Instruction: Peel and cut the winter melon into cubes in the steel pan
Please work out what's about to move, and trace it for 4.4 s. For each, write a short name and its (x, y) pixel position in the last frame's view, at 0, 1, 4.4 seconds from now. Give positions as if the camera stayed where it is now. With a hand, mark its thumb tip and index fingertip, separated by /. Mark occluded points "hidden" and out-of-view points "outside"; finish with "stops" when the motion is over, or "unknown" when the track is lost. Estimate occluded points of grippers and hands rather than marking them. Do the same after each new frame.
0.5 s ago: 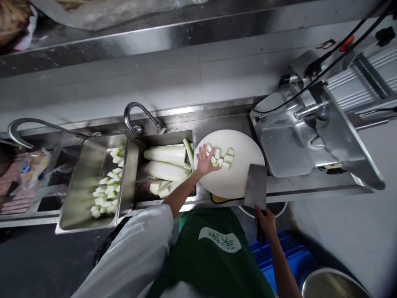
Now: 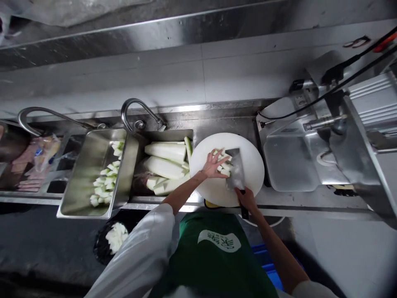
steel cleaver with black handle: (236, 172) (180, 174) (235, 196)
bunch of winter melon cubes: (223, 165) (175, 165) hidden
left hand: (227, 178)/(228, 158) (184, 173)/(174, 160) (163, 169)/(165, 166)
right hand: (235, 187)/(239, 194) (182, 190)/(185, 193) (232, 218)/(230, 220)

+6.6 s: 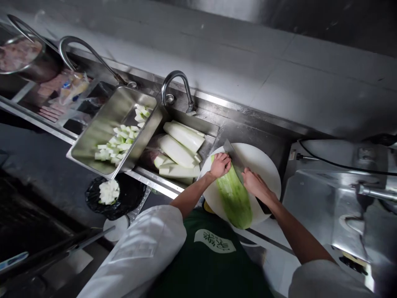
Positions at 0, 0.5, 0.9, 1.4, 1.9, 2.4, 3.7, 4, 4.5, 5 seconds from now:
steel cleaver with black handle: (236, 161) (238, 168) (252, 200) (247, 196) (236, 173) (233, 169) (234, 179) (248, 212) (248, 207) (225, 172)
left hand: (231, 162)/(232, 163) (230, 162)/(231, 164) (230, 162)/(231, 163) (230, 161)/(230, 162) (220, 163)/(220, 164) (226, 164)/(227, 165) (226, 164)/(227, 165) (225, 164)/(226, 165) (220, 164)/(220, 164) (222, 169)/(222, 170)
right hand: (244, 176)/(244, 178) (242, 184)/(243, 187) (264, 221)/(265, 224) (255, 219)/(256, 221) (245, 198)/(246, 197) (242, 194)/(242, 192) (242, 202)/(242, 201) (259, 242)/(257, 238) (258, 235)/(259, 237) (235, 200)/(234, 193)

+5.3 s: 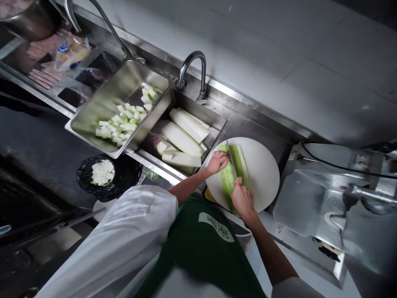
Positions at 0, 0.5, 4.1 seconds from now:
steel cleaver with black handle: (233, 161) (228, 148) hidden
large green winter melon slab: (233, 178) (231, 172) (218, 166)
right hand: (238, 189)/(236, 185) (232, 167)/(231, 167) unknown

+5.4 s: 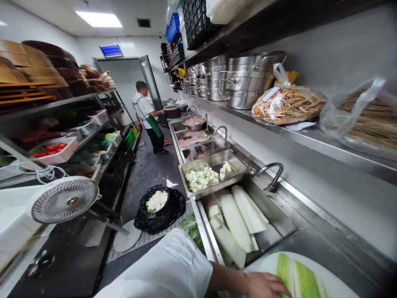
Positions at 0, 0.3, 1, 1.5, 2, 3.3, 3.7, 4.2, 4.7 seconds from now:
steel cleaver with black handle: hidden outside outside outside outside outside (290, 288) (285, 283) (281, 277)
large green winter melon slab: (299, 281) (299, 281) (299, 281) outside outside outside stops
left hand: outside outside outside outside/(289, 296) outside/(291, 297) (277, 294)/(270, 278) (277, 269)/(277, 272) (276, 277)/(279, 280) (275, 278)/(278, 282)

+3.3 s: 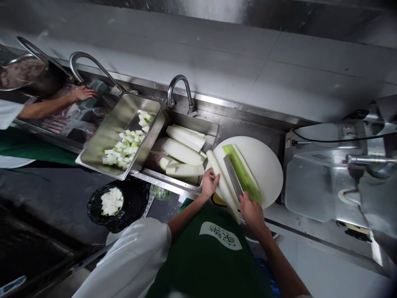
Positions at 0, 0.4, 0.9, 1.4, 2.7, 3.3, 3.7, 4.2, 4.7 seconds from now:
steel cleaver with black handle: (233, 177) (223, 166) (220, 165) (218, 164) (215, 158) (222, 167) (231, 185) (228, 178) (234, 194)
left hand: (219, 174)/(214, 170) (214, 164)/(215, 165) (216, 166)/(218, 166) stops
right hand: (241, 197)/(242, 199) (229, 184)/(229, 182) (229, 182)/(230, 184) (227, 185)/(228, 184) (223, 175)/(225, 176) (232, 184)/(233, 185) (242, 205)/(243, 208) (234, 197)/(235, 198) (245, 215)/(247, 217)

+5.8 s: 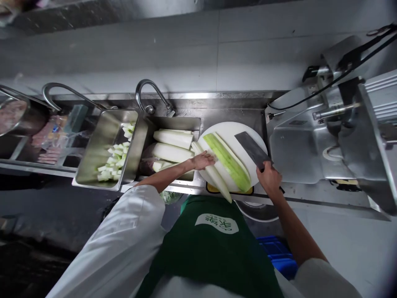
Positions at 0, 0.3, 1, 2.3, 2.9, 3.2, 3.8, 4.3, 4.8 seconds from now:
large green winter melon slab: (228, 161) (228, 161) (228, 161) (224, 166) (221, 168) (218, 166) (218, 166) (207, 160) (195, 150)
left hand: (204, 168)/(213, 164) (201, 170)/(211, 166) (210, 168)/(218, 165) (204, 162)/(222, 149) (199, 166)/(213, 151) (190, 149)/(194, 136) (175, 116)/(175, 115) (183, 136)/(191, 139) (181, 135)/(190, 137)
right hand: (259, 168)/(264, 164) (252, 164)/(256, 160) (222, 183)/(226, 175) (234, 190)/(245, 174) (232, 186)/(237, 168) (230, 185)/(233, 167) (232, 185)/(233, 167) (222, 180)/(222, 162) (207, 168)/(208, 151)

